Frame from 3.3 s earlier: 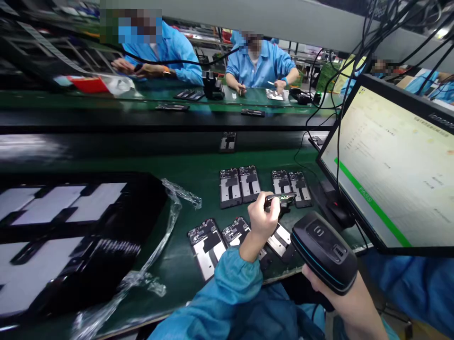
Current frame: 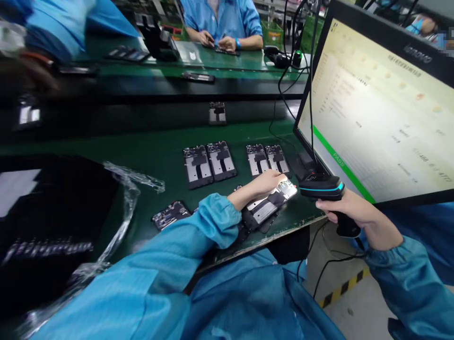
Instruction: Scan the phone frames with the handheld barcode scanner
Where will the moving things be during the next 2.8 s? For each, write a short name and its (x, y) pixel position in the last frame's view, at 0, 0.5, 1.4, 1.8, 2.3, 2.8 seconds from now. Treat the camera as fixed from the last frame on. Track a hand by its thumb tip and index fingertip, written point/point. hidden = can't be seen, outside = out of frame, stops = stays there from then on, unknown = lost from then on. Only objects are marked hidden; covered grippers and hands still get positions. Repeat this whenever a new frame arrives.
black handheld barcode scanner: (323, 190) (319, 184) (322, 189) (276, 222) (336, 202) (314, 184)
black and silver phone frame: (270, 204) (270, 202) (270, 202) (254, 193) (288, 207) (289, 204)
left hand: (288, 179)/(279, 185) (286, 179)/(277, 184) (285, 179)/(278, 183) (270, 166)/(270, 173) (298, 200)/(292, 186) (298, 205)/(291, 186)
right hand: (315, 203)/(329, 212) (311, 199)/(320, 207) (313, 206)/(323, 214) (268, 236)/(267, 224) (325, 211)/(324, 215) (303, 194)/(312, 201)

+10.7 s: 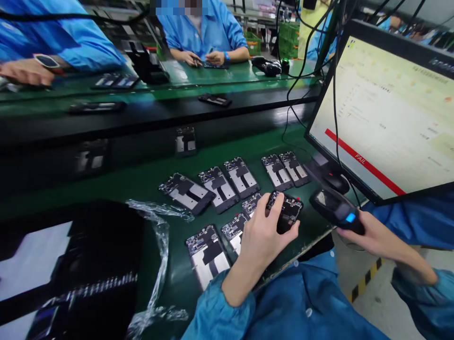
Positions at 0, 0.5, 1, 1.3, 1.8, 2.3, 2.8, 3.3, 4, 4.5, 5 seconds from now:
black handheld barcode scanner: (336, 211) (345, 242) (355, 243) (357, 243) (337, 191) (332, 188) (331, 188) (333, 188) (316, 188) (323, 188) (325, 189)
black and silver phone frame: (285, 212) (298, 209) (301, 207) (303, 206) (309, 220) (310, 224) (308, 224) (309, 224) (311, 223) (312, 220) (311, 219)
left hand: (290, 219)/(281, 196) (298, 213)/(298, 196) (300, 214)/(303, 196) (301, 213)/(305, 196) (318, 211)/(307, 200) (317, 213)/(304, 199) stops
right hand: (337, 230)/(333, 220) (354, 276)/(349, 260) (363, 274)/(359, 263) (366, 277)/(363, 269) (353, 209)/(367, 212) (347, 207)/(359, 207) (346, 206)/(360, 208) (348, 209)/(361, 209) (332, 210)/(345, 208) (340, 213)/(354, 212) (344, 216)/(356, 215)

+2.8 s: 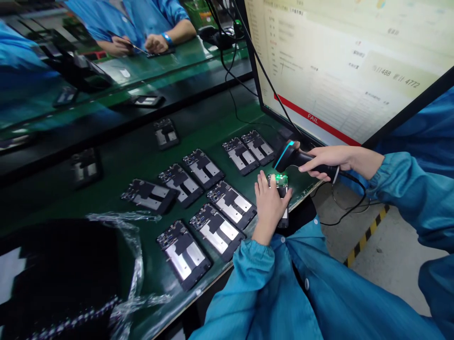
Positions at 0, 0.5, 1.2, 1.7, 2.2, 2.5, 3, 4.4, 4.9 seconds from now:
black handheld barcode scanner: (293, 157) (296, 157) (275, 161) (281, 160) (283, 161) (284, 162) (272, 165) (302, 171) (289, 172)
black and silver phone frame: (281, 198) (282, 198) (284, 197) (284, 194) (284, 193) (284, 190) (282, 188) (284, 201) (281, 203)
left hand: (289, 190)/(273, 176) (288, 190)/(273, 176) (289, 189)/(274, 176) (289, 189)/(274, 175) (289, 188)/(275, 175) (289, 188)/(275, 175) (289, 188)/(274, 176) (282, 175)/(282, 175) outside
right hand: (298, 172)/(315, 170) (300, 174)/(316, 172) (280, 179)/(297, 174) (286, 180)/(302, 176) (289, 183)/(306, 179) (292, 185)/(305, 178) (277, 185)/(293, 178) (297, 191)/(295, 185) unknown

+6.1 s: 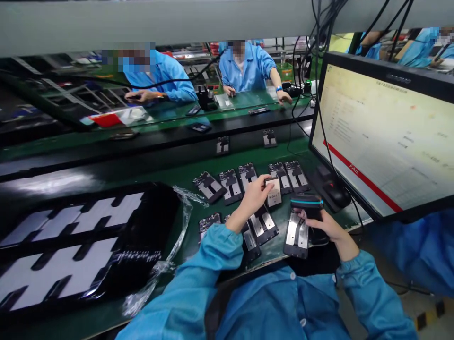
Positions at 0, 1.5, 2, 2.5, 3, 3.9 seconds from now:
black handheld barcode scanner: (308, 206) hidden hidden hidden (295, 225) (284, 212)
black and silver phone frame: (298, 233) hidden (253, 152) (272, 185) (272, 194) (267, 185)
small paper card: (273, 192) (297, 135) stops
left hand: (275, 187)/(275, 180) (285, 132)/(277, 130) (247, 143)/(260, 137) (267, 174)/(284, 170) (273, 179)/(275, 179) (260, 179)/(262, 190)

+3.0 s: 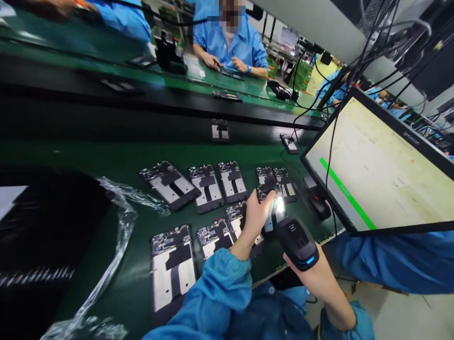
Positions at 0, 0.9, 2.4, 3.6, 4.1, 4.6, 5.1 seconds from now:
black handheld barcode scanner: (298, 243) (291, 230) (319, 247) (325, 255) (318, 269) (319, 267) (320, 262)
black and silver phone frame: (269, 206) (269, 196) (278, 204) (287, 204) (293, 207) stops
left hand: (275, 190)/(272, 188) (261, 189)/(260, 201) (272, 199)/(273, 199) (281, 202)/(280, 201) (289, 203)/(285, 201) stops
right hand: (287, 255)/(290, 245) (279, 246)/(280, 233) (301, 268)/(306, 244) (305, 274)/(308, 250) (311, 283)/(307, 268) (313, 281)/(309, 271) (310, 271)/(309, 261)

